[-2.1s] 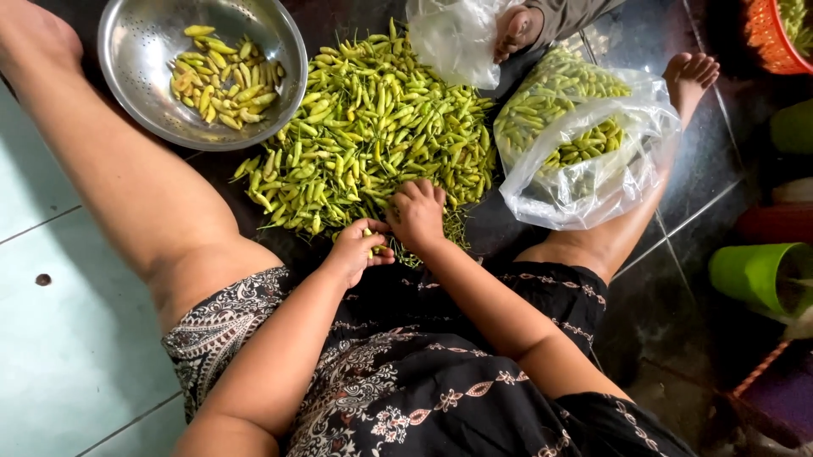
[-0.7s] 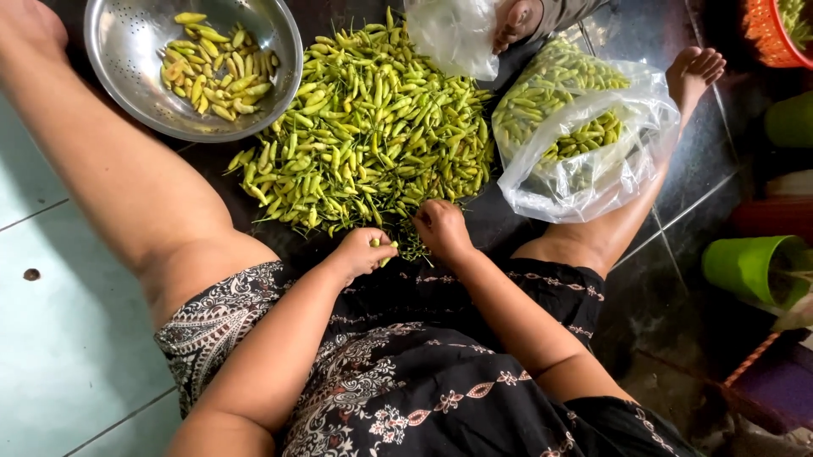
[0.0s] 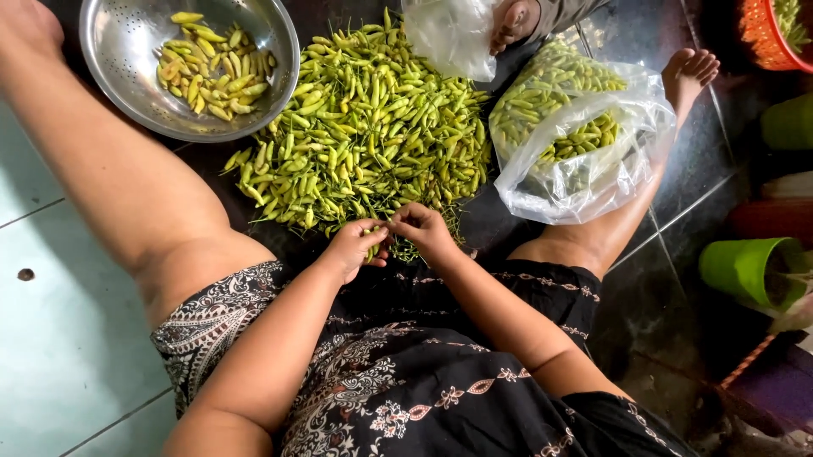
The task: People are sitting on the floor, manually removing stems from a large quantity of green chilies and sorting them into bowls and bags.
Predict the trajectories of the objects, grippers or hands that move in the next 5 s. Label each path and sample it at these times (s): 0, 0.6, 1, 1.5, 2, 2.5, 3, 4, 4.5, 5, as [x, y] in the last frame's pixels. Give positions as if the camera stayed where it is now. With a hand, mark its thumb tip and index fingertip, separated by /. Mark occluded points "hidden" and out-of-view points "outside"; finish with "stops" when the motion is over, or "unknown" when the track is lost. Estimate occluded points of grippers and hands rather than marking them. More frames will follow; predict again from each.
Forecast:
handful of green chilies: [372, 242] [375, 244] [380, 250] [373, 247] [362, 250] [367, 237] [372, 243] hidden hidden [346, 264]
right hand: [388, 227]/[391, 225] [392, 228]/[399, 235] [413, 209]/[424, 213] [406, 197]/[415, 191] [396, 234]/[396, 233] [394, 227]/[401, 227] [414, 198]/[416, 190] [389, 222]/[388, 221] [386, 227]/[384, 225] [415, 238]/[418, 236]

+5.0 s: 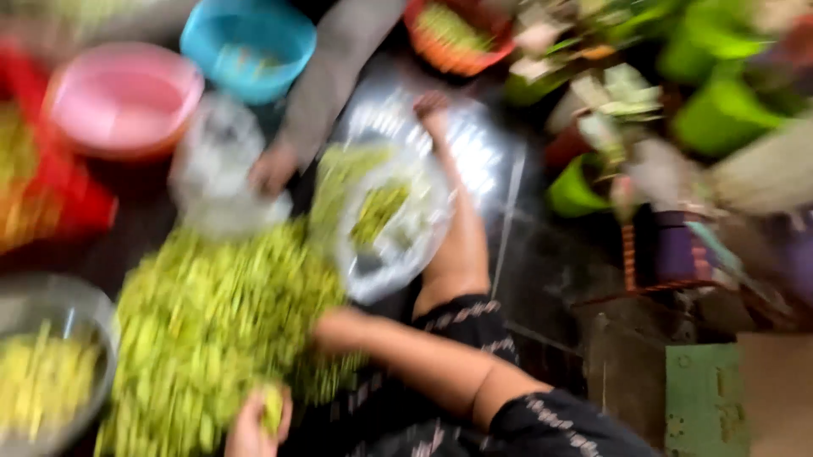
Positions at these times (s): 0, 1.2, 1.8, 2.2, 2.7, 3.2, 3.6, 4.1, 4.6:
handful of green chilies: [271, 410] hidden hidden [272, 363] [273, 359] [257, 361] [258, 361] [256, 357] [262, 350]
right hand: [315, 345]/[319, 341] [286, 336]/[284, 326] [283, 353]/[284, 351] [276, 321]/[288, 327] [278, 327]/[292, 333] [295, 319]/[299, 317] [294, 314]/[295, 311] [290, 314]/[293, 313] [282, 338]/[286, 337]

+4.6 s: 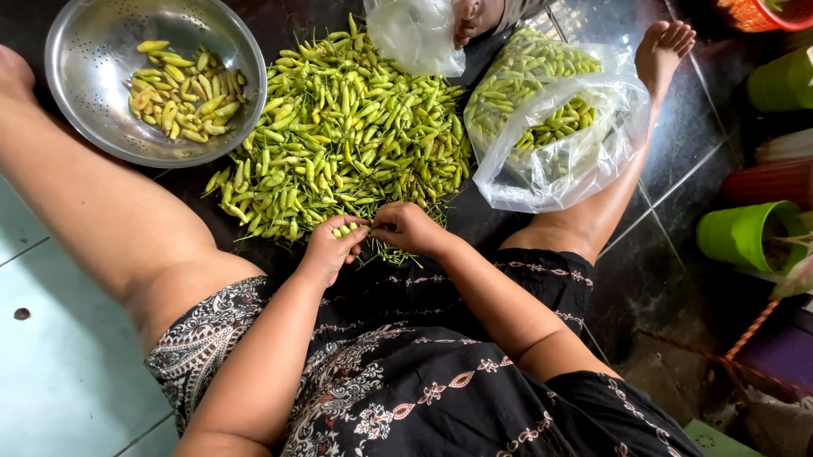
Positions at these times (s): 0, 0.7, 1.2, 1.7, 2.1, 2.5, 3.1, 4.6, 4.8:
left hand: [367, 230]/[364, 221] [355, 220]/[354, 217] [341, 222]/[343, 210] [358, 220]/[357, 216] [368, 233]/[364, 231] [367, 233]/[362, 229] [349, 220]/[346, 215] [363, 225]/[360, 219] [358, 222]/[355, 214]
right hand: [373, 231]/[376, 232] [387, 213]/[397, 222] [363, 226]/[372, 221] [383, 228]/[387, 228] [378, 231]/[392, 237] [378, 225]/[393, 233] [385, 210]/[390, 204] [373, 220]/[385, 225] [406, 201]/[412, 200]

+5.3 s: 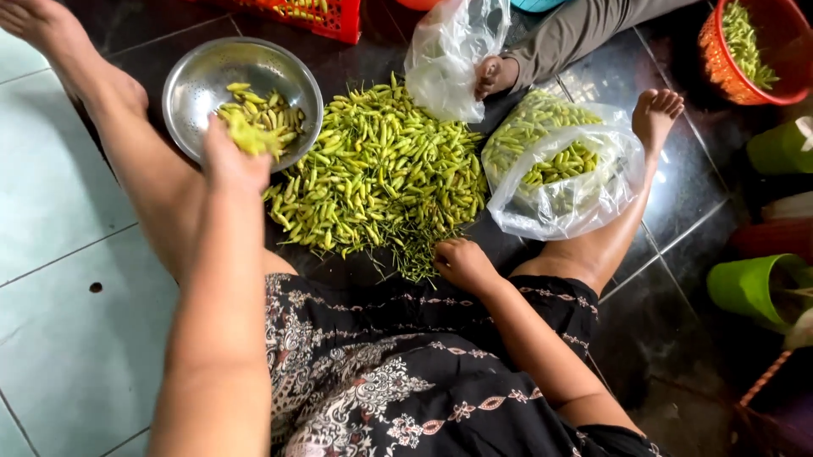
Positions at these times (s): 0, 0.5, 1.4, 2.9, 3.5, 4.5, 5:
handful of yellow-green chilies: hidden [200, 157] [211, 160] [214, 171] [225, 171] stops
left hand: [209, 114]/[234, 106] [151, 136]/[192, 119] [137, 157]/[194, 123] [166, 166]/[200, 149] [189, 159]/[216, 148] [180, 163]/[214, 144] [181, 162]/[217, 144]
right hand: [438, 264]/[443, 262] [441, 264]/[447, 262] [268, 114]/[269, 107] [229, 116]/[229, 112] [246, 101]/[247, 101] [270, 103]/[271, 94] [272, 114]/[273, 104]

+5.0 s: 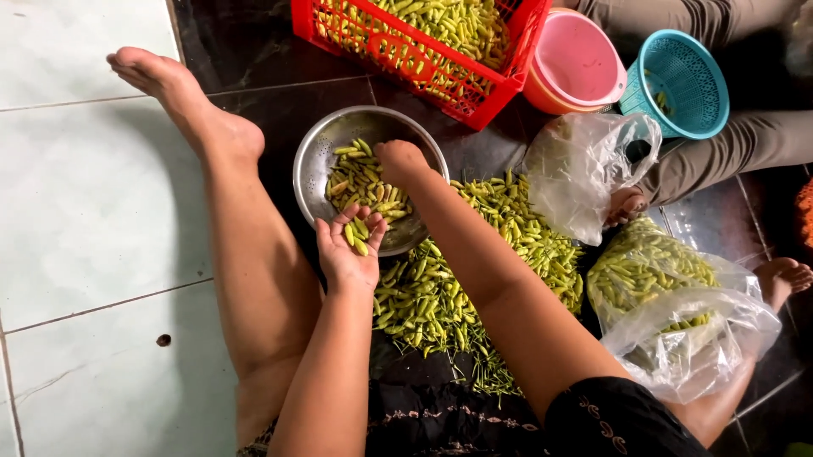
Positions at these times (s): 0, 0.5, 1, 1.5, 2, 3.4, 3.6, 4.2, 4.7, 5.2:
handful of yellow-green chilies: [356, 235] [354, 230] [355, 234] [358, 234] [356, 228] [348, 233] [348, 233] [343, 232] [319, 231] [318, 231]
left hand: [313, 219]/[352, 207] [315, 217]/[346, 206] [331, 212]/[351, 211] [333, 210]/[354, 209] [322, 214]/[347, 208] [323, 212]/[343, 211] [323, 213]/[343, 212] [318, 211]/[338, 211] [288, 216]/[308, 211] [287, 214]/[308, 211]
right hand: [386, 173]/[388, 163] [370, 168]/[364, 157] [373, 152]/[373, 139] [360, 146]/[360, 134] [363, 193]/[356, 170] [390, 159]/[392, 160] [391, 160]/[398, 163] [403, 142]/[401, 140] [387, 168]/[384, 158] [393, 199]/[389, 195]

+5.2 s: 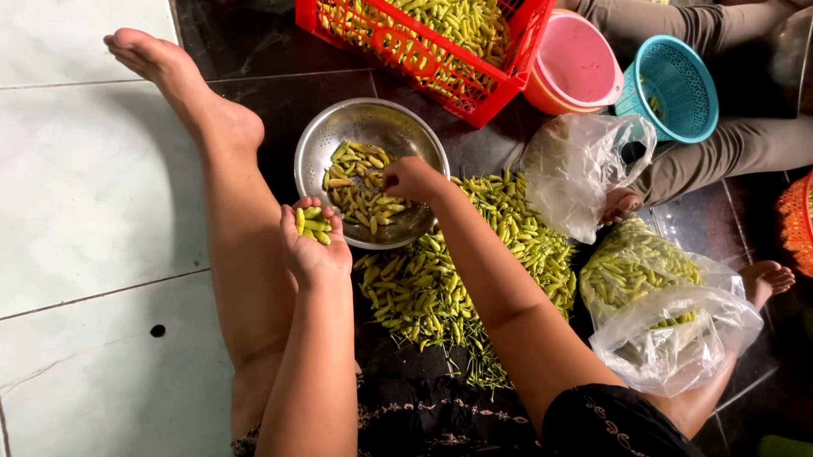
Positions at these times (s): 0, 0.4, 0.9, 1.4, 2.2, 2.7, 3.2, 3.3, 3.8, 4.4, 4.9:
handful of yellow-green chilies: [313, 225] [315, 225] [318, 224] [319, 225] [319, 225] [318, 225] [319, 223] [319, 224] [324, 224] [386, 243] [505, 328]
left hand: [281, 205]/[303, 203] [283, 205]/[305, 204] [285, 204]/[309, 203] [286, 203]/[309, 203] [287, 204]/[310, 203] [287, 203]/[310, 202] [286, 201]/[310, 199] [287, 202]/[310, 202] [294, 203]/[316, 202] [364, 221]/[384, 224] [546, 342]/[550, 330]
right hand: [388, 194]/[384, 190] [384, 185]/[383, 188] [383, 209]/[389, 207] [379, 204]/[381, 196] [397, 162]/[406, 167] [397, 158]/[397, 159] [403, 173]/[405, 181] [404, 177]/[410, 178] [416, 167]/[408, 158] [443, 227]/[418, 222] [523, 290]/[502, 281]

